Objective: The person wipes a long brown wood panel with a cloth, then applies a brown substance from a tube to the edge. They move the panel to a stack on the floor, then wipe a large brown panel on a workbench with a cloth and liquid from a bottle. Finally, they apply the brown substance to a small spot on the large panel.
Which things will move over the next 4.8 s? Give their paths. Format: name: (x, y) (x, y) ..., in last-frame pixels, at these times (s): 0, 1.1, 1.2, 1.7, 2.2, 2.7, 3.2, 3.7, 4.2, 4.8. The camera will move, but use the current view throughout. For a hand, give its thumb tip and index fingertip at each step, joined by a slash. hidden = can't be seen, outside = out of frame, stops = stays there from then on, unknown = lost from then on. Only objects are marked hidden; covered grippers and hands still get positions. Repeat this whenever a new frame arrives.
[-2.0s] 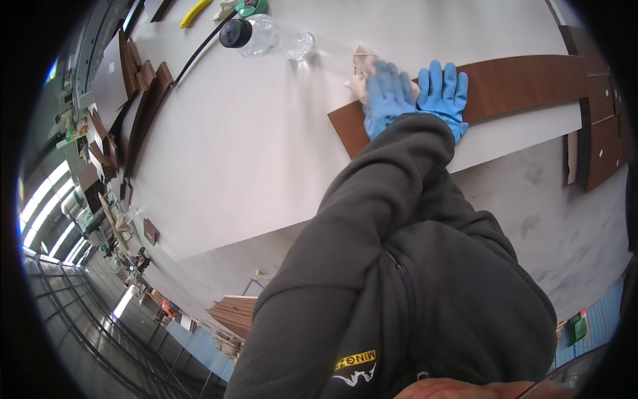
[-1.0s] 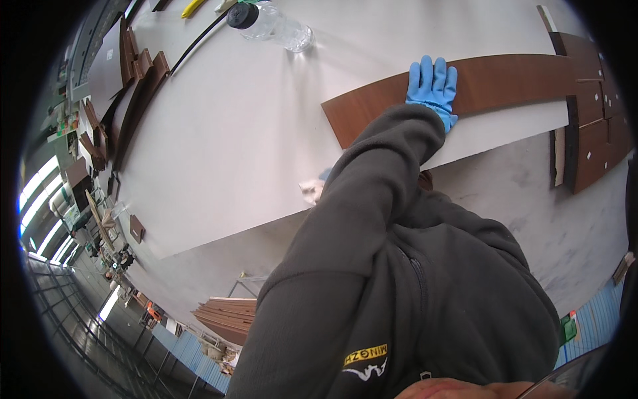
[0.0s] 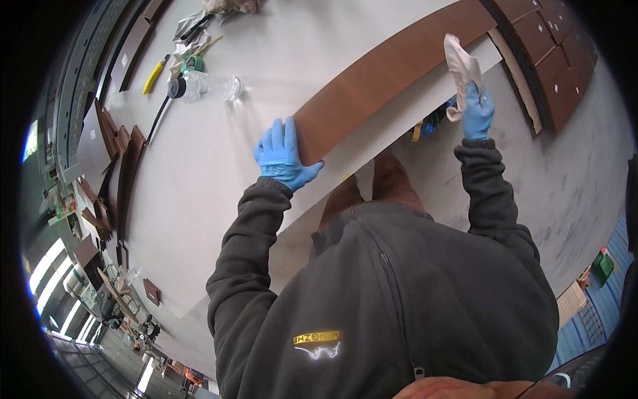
long brown wood panel: (384, 72) (374, 76) (375, 80) (394, 59) (395, 53) (398, 49) (387, 61) (383, 41) (370, 40) (366, 41)
beige wiping cloth: (461, 70) (393, 42) (404, 48) (346, 85) (346, 86) (356, 80) (463, 36) (342, 61) (265, 144) (258, 130)
left hand: (316, 164)/(288, 118) (301, 151)/(329, 153) (317, 162)/(327, 148) (330, 154)/(299, 110) (329, 153)/(298, 108) (329, 150)/(299, 105) (314, 138)/(336, 139) (261, 150)/(304, 133) (233, 164)/(287, 128) (240, 161)/(287, 122)
right hand: (471, 83)/(466, 77) (405, 56)/(408, 36) (411, 58)/(414, 38) (358, 112)/(349, 84) (351, 119)/(350, 78) (379, 96)/(365, 74) (463, 57)/(468, 42) (353, 78)/(351, 60) (283, 154)/(269, 143) (287, 143)/(265, 130)

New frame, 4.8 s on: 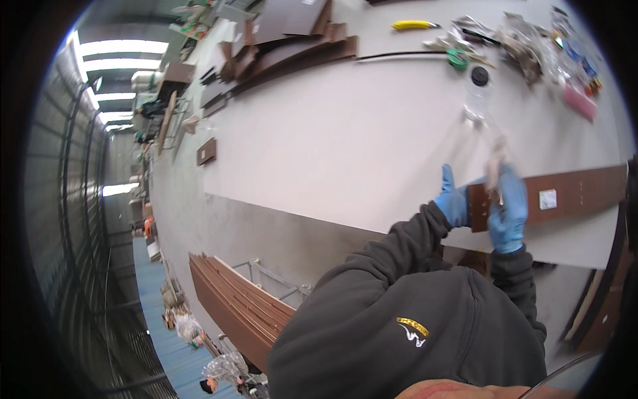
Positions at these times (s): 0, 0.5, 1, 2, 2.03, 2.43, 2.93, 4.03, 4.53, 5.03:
long brown wood panel: (578, 194) (567, 197) (570, 207) (512, 202) (511, 202) (506, 199) (518, 210) (544, 227) (559, 228) (560, 228)
beige wiping cloth: (496, 172) (582, 195) (605, 197) (611, 170) (617, 169) (591, 191) (607, 134) (594, 134) stops
left hand: (441, 163)/(491, 178) (483, 186)/(495, 190) (467, 217)/(471, 214) (420, 211)/(422, 211) (419, 211)/(422, 211) (414, 206)/(417, 207) (418, 223)/(415, 210) (432, 241)/(439, 220) (548, 240)/(559, 211) (558, 242)/(570, 217)
right hand: (502, 200)/(502, 178) (574, 214)/(582, 196) (599, 205)/(603, 193) (609, 184)/(609, 169) (616, 182)/(616, 168) (594, 206)/(598, 193) (605, 157)/(620, 147) (597, 234)/(592, 237) (608, 243)/(608, 247) (612, 238)/(609, 236)

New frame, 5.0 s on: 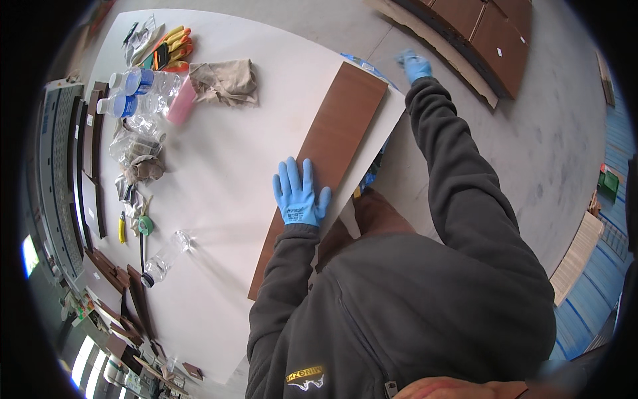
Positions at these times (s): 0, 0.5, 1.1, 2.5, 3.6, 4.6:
long brown wood panel: (317, 175) (319, 173) (320, 170) (309, 193) (335, 110) (328, 103)
brown paste tube with white nozzle: hidden hidden hidden hidden (401, 89) (387, 51)
left hand: (328, 189)/(306, 161) (327, 190)/(304, 163) (329, 191)/(307, 162) (124, 190)/(124, 191) (394, 96)/(390, 72) (363, 96)/(341, 62)
right hand: (392, 54)/(388, 54) (393, 56)/(392, 52) (387, 71)/(382, 65) (339, 121)/(322, 110) (402, 105)/(395, 77) (382, 43)/(385, 45)

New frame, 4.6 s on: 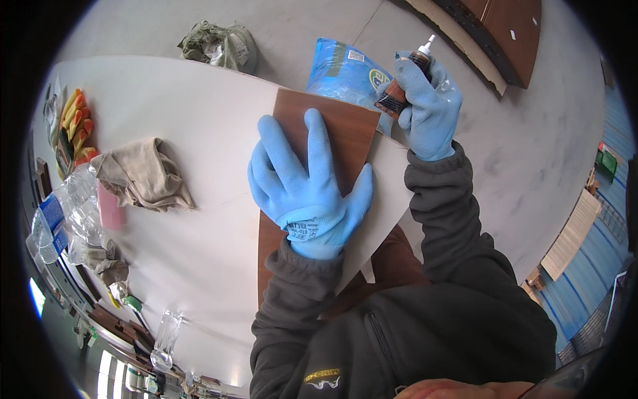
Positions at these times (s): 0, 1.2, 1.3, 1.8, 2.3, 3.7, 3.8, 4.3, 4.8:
long brown wood panel: (299, 209) (305, 204) stops
brown paste tube with white nozzle: (405, 80) (431, 86) (432, 86) (417, 74) (389, 82) (391, 88) (393, 87) (405, 82) (400, 88)
right hand: (397, 66)/(399, 64) (450, 85)/(431, 50) (451, 89)/(430, 47) (427, 65)/(412, 56) (390, 62)/(381, 72) (385, 67)/(390, 88) (385, 68)/(391, 88) (397, 67)/(395, 75) (387, 77)/(388, 81)

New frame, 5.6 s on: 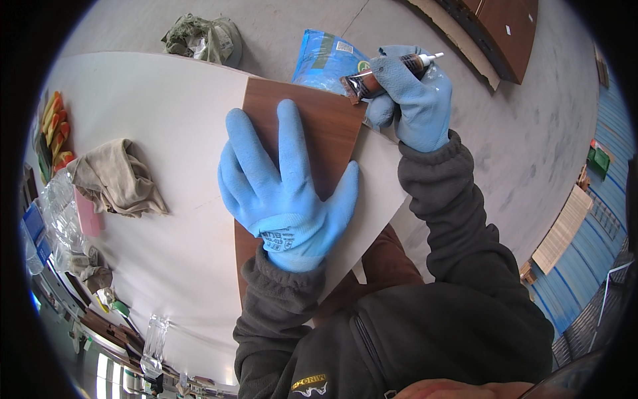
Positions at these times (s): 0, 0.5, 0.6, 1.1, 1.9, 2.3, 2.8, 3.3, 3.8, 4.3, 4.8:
long brown wood panel: (282, 204) (282, 207) (282, 207) (282, 206) (282, 207) (283, 206) (282, 210) (283, 214) (254, 261) (273, 282) (274, 293)
brown paste tube with white nozzle: (386, 77) (404, 77) (400, 76) (406, 82) (386, 72) (410, 78) (415, 77) (420, 86) (460, 131) (160, 319) (104, 289)
right hand: (376, 65)/(374, 69) (393, 61)/(394, 64) (389, 66)/(390, 65) (378, 92)/(385, 69) (368, 58)/(372, 54) (392, 59)/(399, 50) (400, 63)/(413, 54) (399, 70)/(418, 61) (421, 131)/(456, 91) (154, 325)/(154, 309) (95, 282)/(104, 289)

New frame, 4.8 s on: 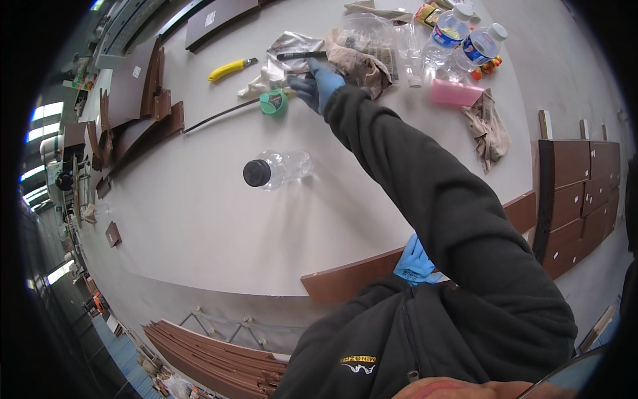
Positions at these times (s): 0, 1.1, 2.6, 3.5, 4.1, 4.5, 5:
long brown wood panel: (424, 254) (468, 257) (520, 365) (558, 367) (572, 355) (586, 332) (598, 312)
left hand: (445, 268)/(442, 239) (453, 284)/(463, 242) (507, 354)/(528, 353) (545, 368)/(546, 364) (577, 352)/(576, 353) (591, 327)/(589, 329) (602, 308)/(602, 308)
right hand: (311, 63)/(299, 76) (479, 285)/(474, 269) (517, 383)/(520, 375) (541, 369)/(542, 364) (555, 366)/(552, 366) (573, 355)/(574, 355) (583, 345)/(583, 343)

